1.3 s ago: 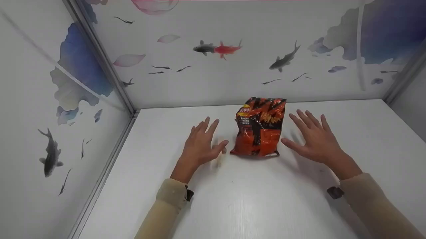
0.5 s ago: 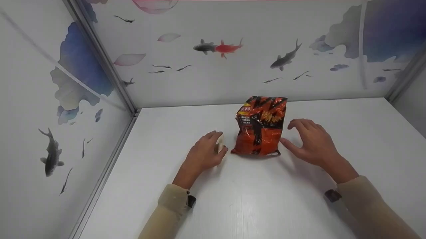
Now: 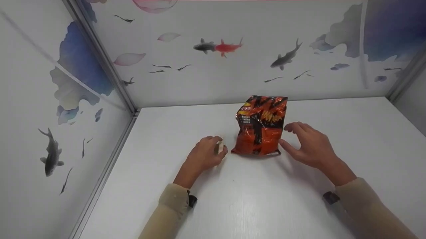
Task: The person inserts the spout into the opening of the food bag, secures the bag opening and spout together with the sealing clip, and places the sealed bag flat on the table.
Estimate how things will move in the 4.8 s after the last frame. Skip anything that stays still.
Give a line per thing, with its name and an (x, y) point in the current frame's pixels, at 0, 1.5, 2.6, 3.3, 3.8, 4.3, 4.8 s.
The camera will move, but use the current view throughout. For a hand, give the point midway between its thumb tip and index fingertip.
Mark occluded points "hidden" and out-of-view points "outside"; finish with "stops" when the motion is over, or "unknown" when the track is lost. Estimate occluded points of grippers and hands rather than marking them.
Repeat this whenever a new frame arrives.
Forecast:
cream sealing clip: (220, 146) (233, 144) (252, 149) stops
left hand: (227, 146) (234, 150) (254, 152) (255, 148) stops
right hand: (285, 137) (280, 140) (265, 150) stops

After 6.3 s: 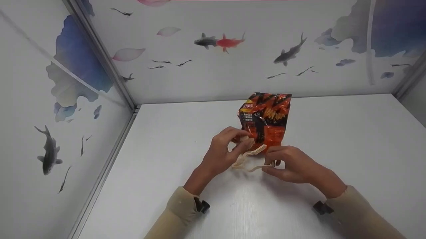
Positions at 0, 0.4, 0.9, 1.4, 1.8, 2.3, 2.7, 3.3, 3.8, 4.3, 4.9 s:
orange snack bag: (264, 122) (264, 122) (264, 122) (264, 122) (264, 123) (264, 126) (262, 127) (262, 129) (262, 128) (261, 129) (258, 130)
cream sealing clip: (250, 160) (248, 171) stops
cream capped spout: (245, 139) (245, 139) (245, 139) (242, 138) (241, 136) (240, 135) (234, 129) (231, 116) (237, 117) stops
left hand: (253, 140) (253, 140) (252, 140) (250, 137) (247, 135) (246, 134) (237, 125) (232, 112) (240, 113) stops
right hand: (267, 171) (267, 182) (267, 184) (280, 146) (286, 129) (284, 127) (285, 127) (286, 128) (285, 128) (292, 116) (262, 106)

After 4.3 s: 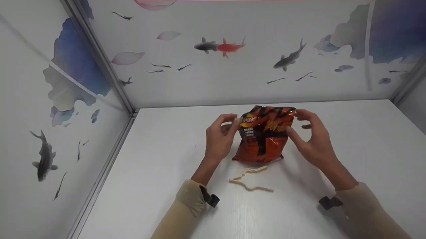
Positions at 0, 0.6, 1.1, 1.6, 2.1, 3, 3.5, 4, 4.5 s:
orange snack bag: (263, 134) (260, 135) (257, 144) stops
left hand: (241, 119) (242, 120) (242, 120) (242, 120) (242, 121) (237, 148) (242, 174) (242, 182) (235, 178)
right hand: (293, 121) (263, 111) (246, 119) (249, 120) (250, 123) stops

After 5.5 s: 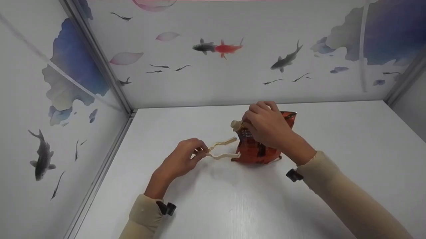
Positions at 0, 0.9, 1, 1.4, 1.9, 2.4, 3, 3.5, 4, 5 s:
cream sealing clip: (221, 150) (233, 138) (233, 137) (237, 136) (239, 135) (240, 133) (244, 131) (244, 130) (244, 129) (246, 127)
left hand: (211, 154) (224, 144) (225, 142) (232, 134) (234, 135) (235, 135) (237, 135) (238, 129) (238, 128) (246, 125)

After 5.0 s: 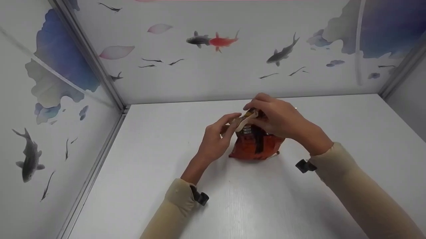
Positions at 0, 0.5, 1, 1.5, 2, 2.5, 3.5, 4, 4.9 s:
left hand: (243, 120) (243, 124) (243, 125) (243, 126) (243, 123) (244, 125) (244, 126) (244, 125) (245, 129)
right hand: (251, 118) (250, 117) (253, 119) (250, 118) (251, 116) (253, 115) (252, 117) (253, 118) (280, 127)

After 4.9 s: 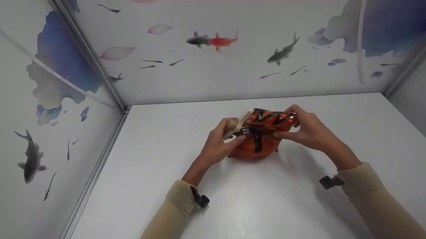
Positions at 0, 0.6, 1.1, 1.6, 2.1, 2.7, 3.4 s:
orange snack bag: (259, 134) (259, 134) (259, 133) (258, 132) (257, 138) (256, 143) (255, 144)
cream sealing clip: (240, 123) (239, 124) (239, 124) (235, 120) (234, 123) (232, 130) (232, 131)
left hand: (245, 129) (245, 130) (243, 129) (240, 124) (237, 125) (236, 132) (233, 134)
right hand: (281, 127) (279, 133) (279, 133) (278, 131) (275, 135) (274, 141) (276, 142)

